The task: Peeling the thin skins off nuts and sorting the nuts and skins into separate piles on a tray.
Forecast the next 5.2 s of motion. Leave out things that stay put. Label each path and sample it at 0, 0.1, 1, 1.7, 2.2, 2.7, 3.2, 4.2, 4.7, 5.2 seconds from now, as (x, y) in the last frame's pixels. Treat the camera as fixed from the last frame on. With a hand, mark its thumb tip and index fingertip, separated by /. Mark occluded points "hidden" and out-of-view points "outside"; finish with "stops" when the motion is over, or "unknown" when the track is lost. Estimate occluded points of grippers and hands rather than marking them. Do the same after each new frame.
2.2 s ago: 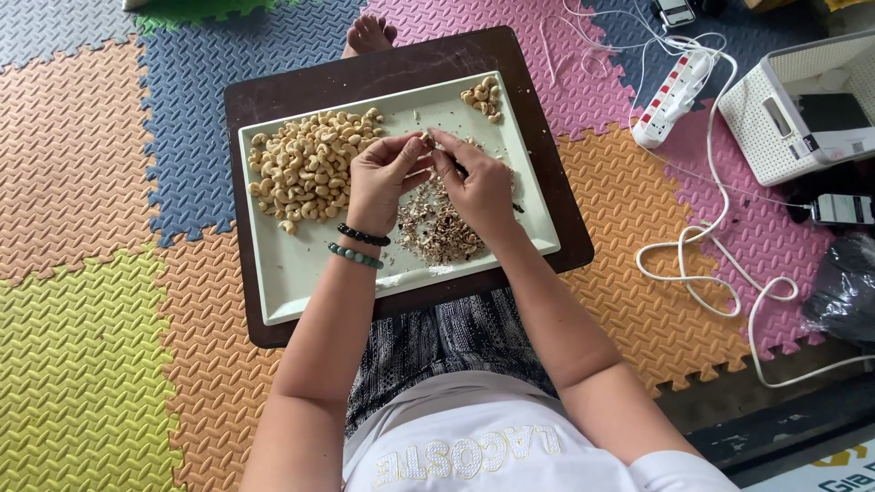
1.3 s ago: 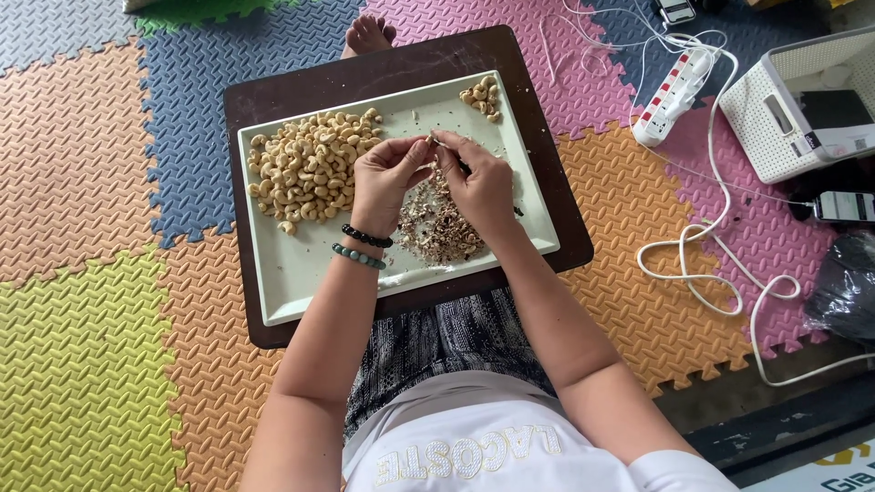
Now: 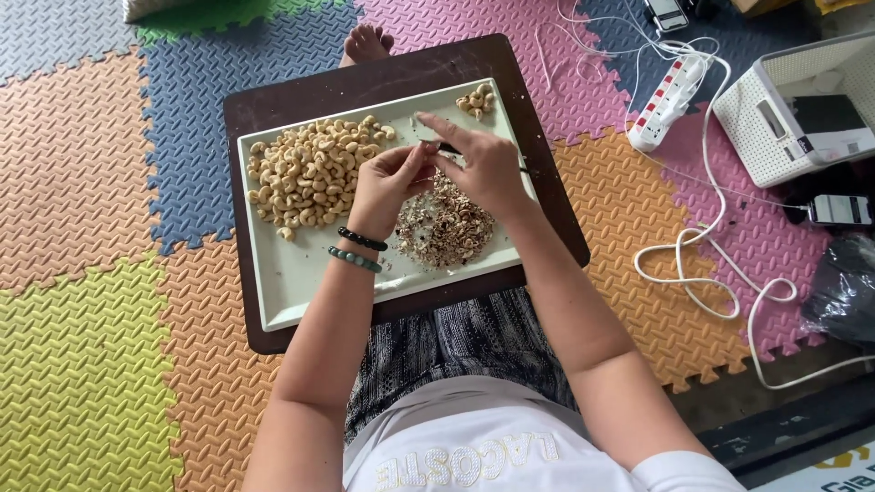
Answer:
small black-handled peeling knife: (465, 153) (465, 158) (466, 176) stops
right hand: (435, 152)/(423, 109) (433, 157)/(426, 117) (436, 163)/(429, 144) (435, 161)/(429, 150) (436, 157)/(429, 145) (441, 152)/(436, 144) (442, 152)/(437, 144) (439, 152)/(434, 145) stops

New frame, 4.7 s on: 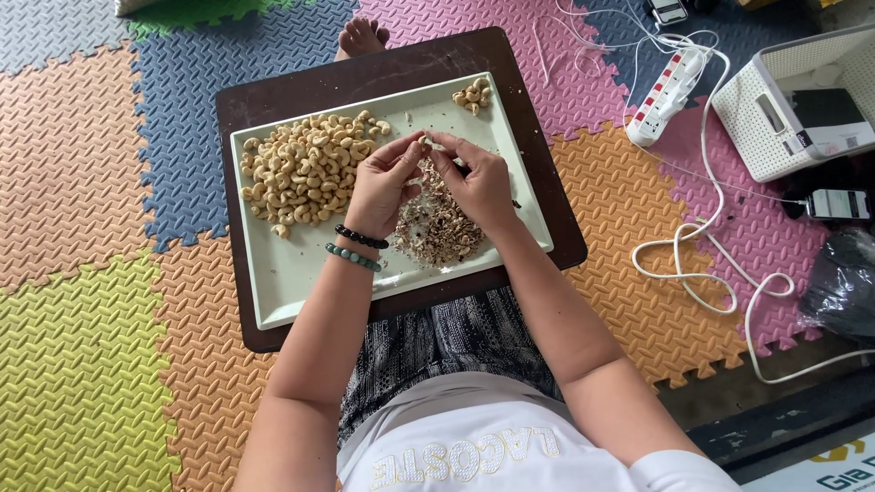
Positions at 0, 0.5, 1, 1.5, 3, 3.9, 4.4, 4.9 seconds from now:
small black-handled peeling knife: (463, 165) (464, 167) (465, 168) (464, 167) (467, 171) (482, 162) (481, 151) (478, 149)
left hand: (416, 145)/(417, 135) (421, 149)/(416, 135) (422, 151)/(418, 139) (424, 152)/(418, 138) (420, 151)/(421, 143) (416, 151)/(427, 145) (420, 135)/(424, 126) (432, 150)/(432, 143)
right hand: (433, 151)/(429, 134) (432, 154)/(428, 136) (431, 152)/(429, 137) (431, 159)/(429, 138) (432, 152)/(429, 141) (459, 139)/(454, 123) (455, 128)/(452, 109) (440, 142)/(449, 113)

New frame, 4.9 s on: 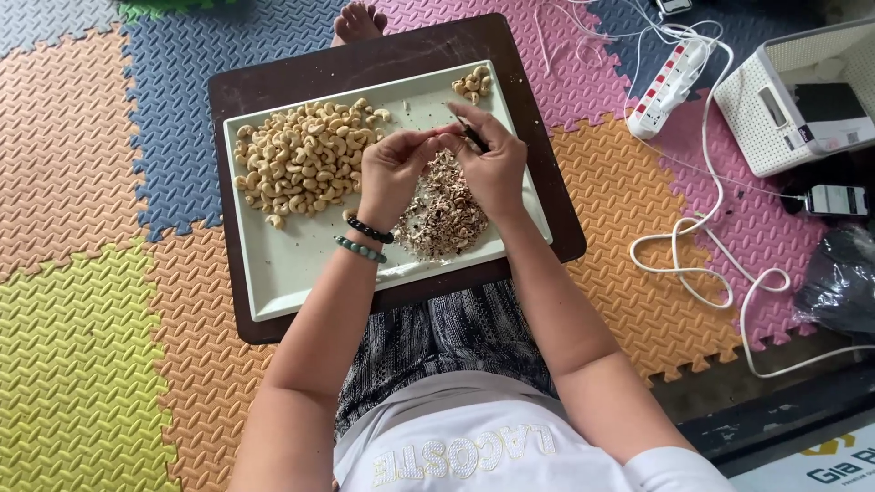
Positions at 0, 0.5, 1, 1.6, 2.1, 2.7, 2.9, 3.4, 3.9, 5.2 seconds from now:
small black-handled peeling knife: (480, 142) (480, 138) (483, 136) (481, 137) (479, 140) (475, 154) (471, 162) (471, 157) (467, 159) (535, 155)
cashew nut: (439, 135) (440, 129) (444, 133) (433, 130) (433, 136) (422, 131) (424, 132) (429, 136) (424, 135) (364, 132)
left hand: (432, 143)/(433, 135) (434, 139)/(431, 130) (435, 150)/(435, 138) (427, 143)/(429, 131) (434, 150)/(429, 140) (421, 139)/(419, 127) (419, 139)/(416, 128) (427, 142)/(423, 136) (423, 139)/(419, 132) (376, 121)/(377, 113)
right hand: (441, 134)/(451, 104) (444, 130)/(460, 90) (447, 124)/(458, 87) (440, 135)/(459, 85) (435, 139)/(459, 82) (450, 140)/(442, 112) (439, 145)/(430, 120) (440, 138)/(432, 129) (437, 146)/(430, 130) (497, 158)/(483, 123)

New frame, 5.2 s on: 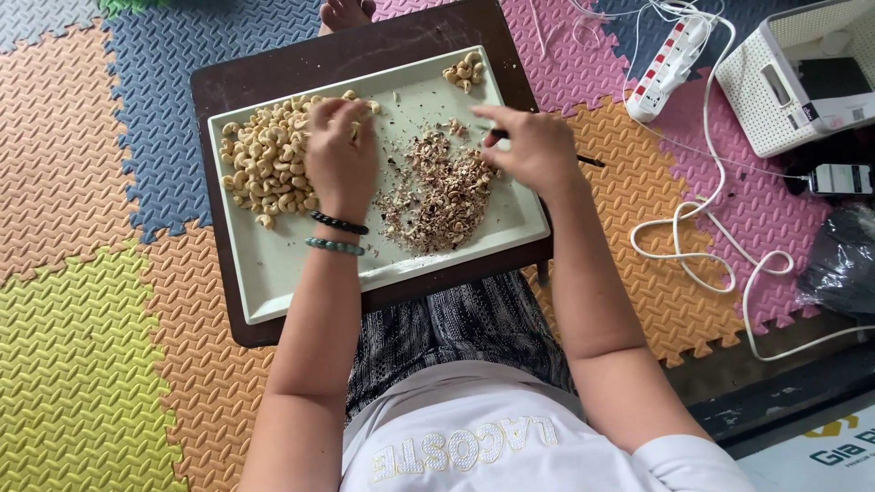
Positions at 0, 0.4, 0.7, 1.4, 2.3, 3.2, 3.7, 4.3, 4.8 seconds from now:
small black-handled peeling knife: (530, 144) (482, 131) (471, 134) (457, 149) (457, 150) (459, 149) stops
cashew nut: hidden (443, 133) (414, 124) stops
left hand: (367, 113)/(367, 105) (439, 147)/(436, 115) (411, 127)/(413, 111) (410, 127)/(411, 113) (411, 130)/(414, 117) (414, 135)/(413, 123) (415, 131)/(416, 120) (412, 128)/(412, 113) (413, 130)/(411, 114)
right hand: (492, 148)/(477, 112) (443, 136)/(453, 81) (448, 107)/(445, 78) (426, 134)/(421, 114) (426, 136)/(422, 117) (427, 131)/(423, 124) (424, 133)/(422, 119) (429, 133)/(423, 117) (431, 127)/(427, 114)

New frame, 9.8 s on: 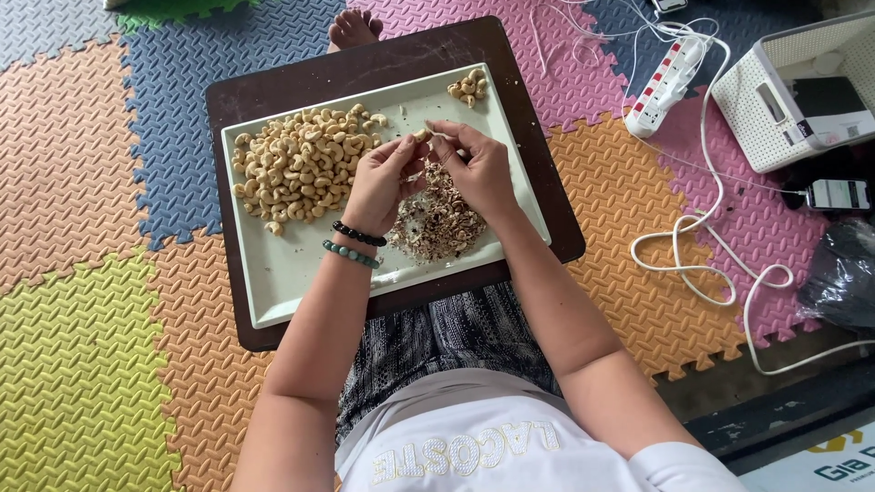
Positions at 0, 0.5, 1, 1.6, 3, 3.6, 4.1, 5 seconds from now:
small black-handled peeling knife: (463, 154) (519, 114) (506, 112) (462, 155) stops
cashew nut: (421, 137) (355, 127) hidden hidden hidden hidden hidden hidden
cashew nut: hidden (474, 101) (470, 97) (417, 132) stops
left hand: (410, 137)/(421, 136) (361, 127)/(363, 125) (411, 142)/(411, 124) stops
right hand: (435, 138)/(430, 125) (504, 101)/(512, 54) (472, 102)/(462, 53) (432, 140)/(428, 121) (433, 143)/(424, 129) stops

